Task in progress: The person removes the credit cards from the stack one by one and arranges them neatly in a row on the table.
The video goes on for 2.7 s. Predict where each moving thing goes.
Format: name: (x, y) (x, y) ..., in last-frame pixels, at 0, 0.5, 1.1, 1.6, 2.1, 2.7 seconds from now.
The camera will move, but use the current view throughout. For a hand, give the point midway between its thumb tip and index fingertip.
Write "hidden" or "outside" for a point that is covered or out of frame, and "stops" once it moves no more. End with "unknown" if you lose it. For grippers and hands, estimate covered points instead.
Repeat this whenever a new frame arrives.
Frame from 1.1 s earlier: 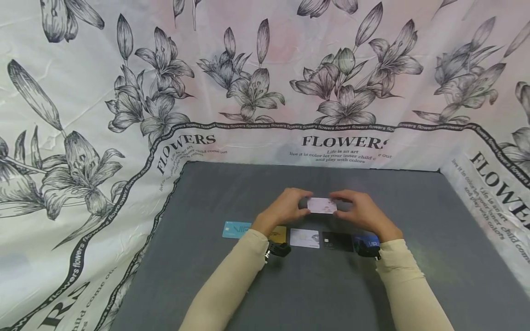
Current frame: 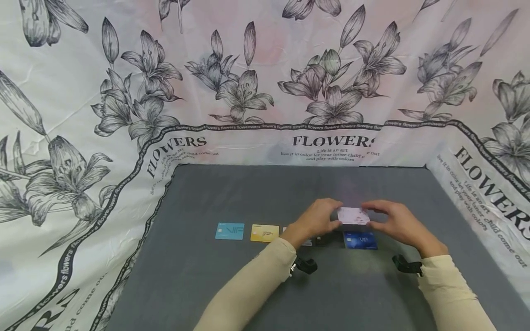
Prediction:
pale pink patterned card: (354, 216) (375, 224) (392, 234) (393, 239) stops
left hand: (345, 212) (367, 220) (383, 231) (386, 236) (385, 237) (381, 233)
right hand: (366, 215) (388, 224) (406, 233) (406, 238) stops

